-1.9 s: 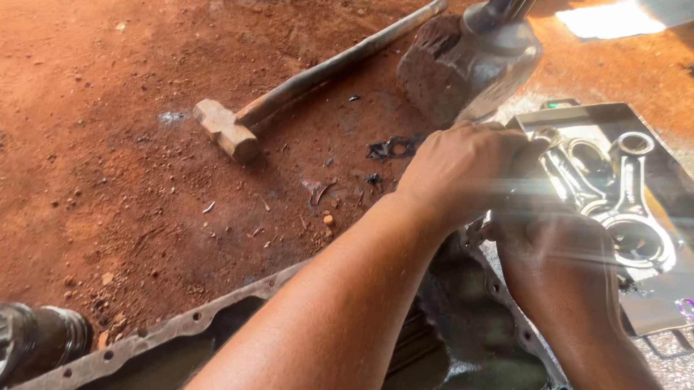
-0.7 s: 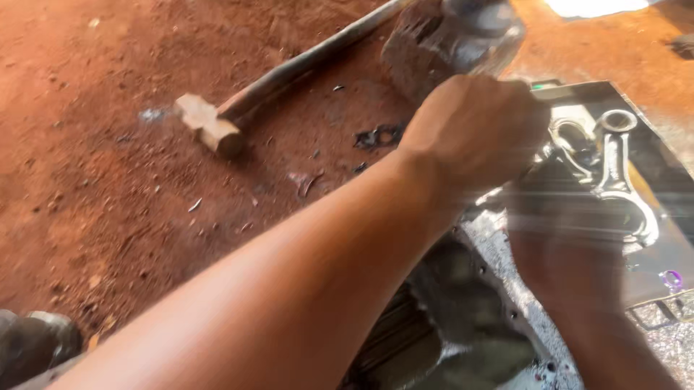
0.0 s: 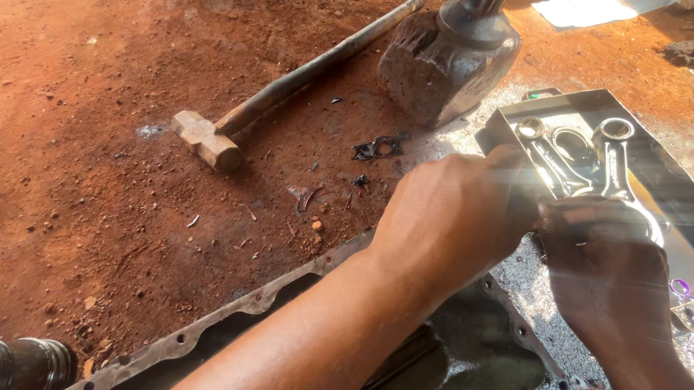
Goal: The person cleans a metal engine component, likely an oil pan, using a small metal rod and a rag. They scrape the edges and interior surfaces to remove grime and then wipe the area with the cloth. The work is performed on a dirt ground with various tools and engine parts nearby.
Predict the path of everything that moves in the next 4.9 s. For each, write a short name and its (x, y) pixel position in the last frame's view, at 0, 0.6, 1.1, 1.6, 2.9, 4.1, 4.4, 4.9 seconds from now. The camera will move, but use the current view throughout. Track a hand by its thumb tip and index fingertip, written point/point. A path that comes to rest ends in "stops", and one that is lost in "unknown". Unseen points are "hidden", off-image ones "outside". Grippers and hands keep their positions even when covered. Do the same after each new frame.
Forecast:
rusty long-nose pliers: (553, 211) (526, 207) (529, 192) (532, 187) (546, 182) (538, 186) (537, 217) (525, 225)
left hand: (528, 195)/(511, 197) (503, 204)/(531, 189) (505, 194)/(501, 193) (518, 188)/(504, 193) (540, 192)/(510, 196) (532, 206)/(509, 197) (575, 204)/(536, 135) (498, 206)/(485, 203)
right hand: (541, 212)/(540, 215) (516, 232)/(515, 218) (504, 216)/(499, 212) (517, 193)/(520, 204) (540, 201)/(521, 180) (519, 211)/(536, 188) (536, 244)/(541, 224) (539, 219)/(524, 219)

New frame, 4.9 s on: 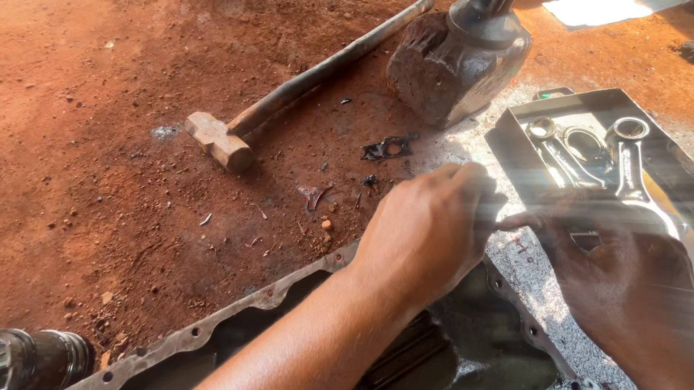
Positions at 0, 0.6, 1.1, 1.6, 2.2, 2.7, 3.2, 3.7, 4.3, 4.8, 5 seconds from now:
rusty long-nose pliers: (518, 221) (491, 219) (500, 221) (495, 224) (485, 239) (492, 219) (492, 222) (389, 166) (380, 181) (379, 185) (380, 188)
left hand: (490, 203)/(479, 199) (450, 235)/(436, 237) (467, 224)/(437, 233) (458, 226)/(432, 232) (448, 235)/(434, 234) (449, 234)/(437, 230) (450, 226)/(443, 237) (345, 175)/(349, 184) (340, 190)/(345, 182) (341, 194)/(345, 191) (343, 197)/(346, 200)
right hand: (534, 216)/(520, 217) (534, 217)/(537, 217) (531, 211)/(529, 216) (521, 222)/(533, 215) (509, 236)/(513, 232) (532, 199)/(534, 195) (529, 213)/(531, 202) (470, 248)/(472, 228) (467, 253)/(472, 240) (473, 252)/(468, 237) (474, 246)/(465, 238)

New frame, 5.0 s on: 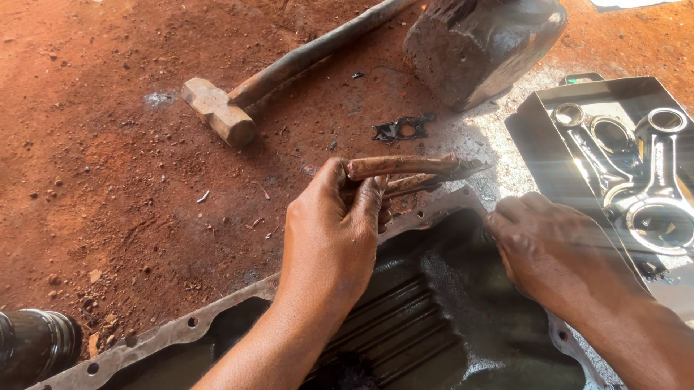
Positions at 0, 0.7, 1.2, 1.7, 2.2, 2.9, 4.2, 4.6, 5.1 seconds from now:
rusty long-nose pliers: (419, 170) (408, 171) (413, 171) (455, 204) (517, 152) (563, 148) (519, 146) (509, 174) (534, 175)
left hand: (375, 179)/(374, 183) (367, 179)/(368, 173) (368, 179)/(368, 180) (430, 191)/(414, 191) (478, 155)/(453, 154) (593, 109)/(571, 92) (447, 164)/(460, 138) (350, 218)/(334, 190) (348, 218)/(326, 207)
right hand: (505, 238)/(493, 229) (531, 248)/(553, 247) (499, 235)/(512, 240) (466, 213)/(484, 182) (511, 168)/(514, 169) (550, 195)/(543, 187) (520, 111)/(553, 102) (529, 139)/(523, 155) (561, 132)/(538, 161)

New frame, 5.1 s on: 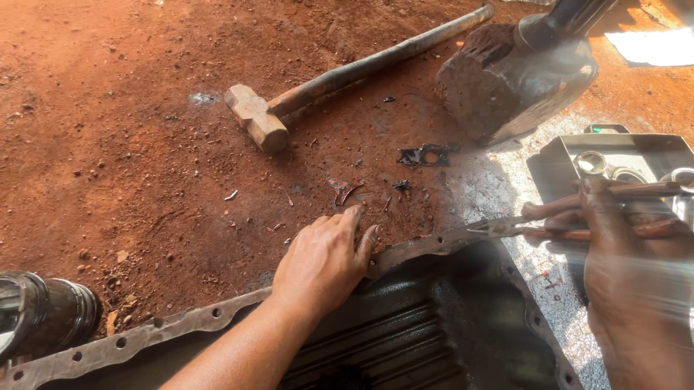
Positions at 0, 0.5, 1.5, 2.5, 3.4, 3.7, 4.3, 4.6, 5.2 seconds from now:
rusty long-nose pliers: (558, 218) (506, 213) (487, 166) (496, 188) (539, 175) (509, 193) (510, 201) (450, 221) (419, 228)
left hand: (375, 232)/(353, 218) (375, 231)/(352, 229) (487, 210)/(463, 159) (502, 166)/(506, 144) (542, 166)/(531, 157) (510, 185)/(509, 162) (535, 172)/(504, 169) (454, 193)/(424, 209) (428, 188)/(409, 196)
right hand: (590, 181)/(564, 205) (516, 187)/(502, 198) (456, 177)/(466, 173) (486, 244)/(485, 225) (537, 223)/(536, 205) (514, 234)/(501, 216) (518, 239)/(513, 219) (458, 250)/(453, 238) (453, 214)/(457, 217)

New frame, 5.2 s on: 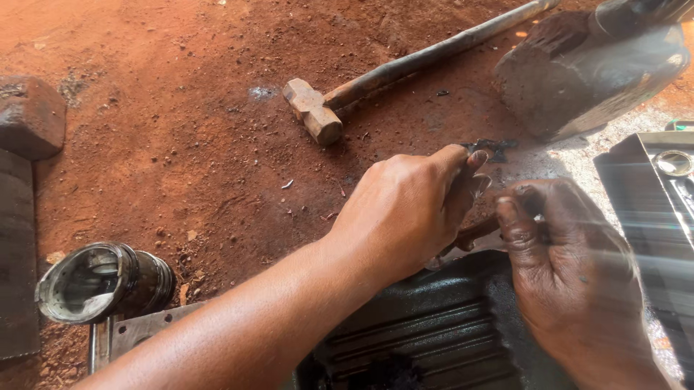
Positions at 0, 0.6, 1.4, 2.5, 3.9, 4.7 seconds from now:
rusty long-nose pliers: (468, 217) (489, 213) (471, 238) (452, 234) (473, 221) (465, 229)
left hand: (480, 177)/(458, 186) (505, 180)/(490, 179) (485, 247)/(459, 241) (471, 246)/(457, 220) (451, 209)/(445, 200) (448, 216)/(454, 196)
right hand: (505, 203)/(508, 207) (507, 237)/(510, 229) (443, 205)/(433, 202) (431, 200)/(414, 184) (544, 217)/(550, 217) (506, 251)/(515, 245)

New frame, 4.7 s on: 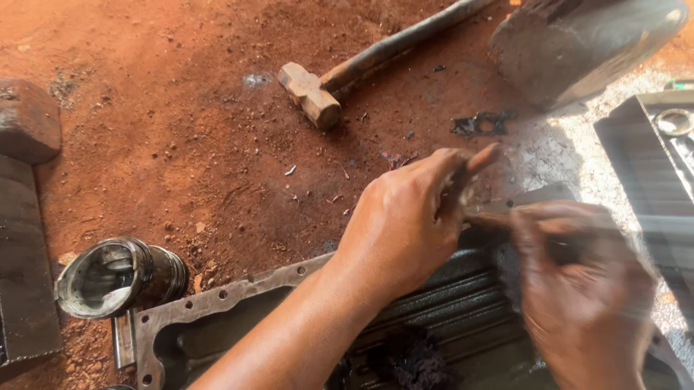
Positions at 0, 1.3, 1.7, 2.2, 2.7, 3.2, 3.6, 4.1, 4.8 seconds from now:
rusty long-nose pliers: (472, 211) (387, 224) (424, 218) (385, 228) (362, 228) (373, 217) (415, 231) (410, 208) (416, 206)
left hand: (455, 199)/(459, 179) (384, 252)/(371, 240) (430, 229)/(432, 189) (393, 252)/(390, 228) (350, 244)/(345, 217) (357, 239)/(355, 213) (389, 249)/(387, 233) (374, 192)/(364, 184) (379, 205)/(368, 199)
right hand: (514, 230)/(523, 224) (395, 209)/(390, 211) (432, 240)/(438, 244) (383, 209)/(378, 203) (371, 243)/(387, 237) (378, 220)/(373, 215) (413, 223)/(403, 213) (410, 221)/(417, 223) (427, 218)/(435, 218)

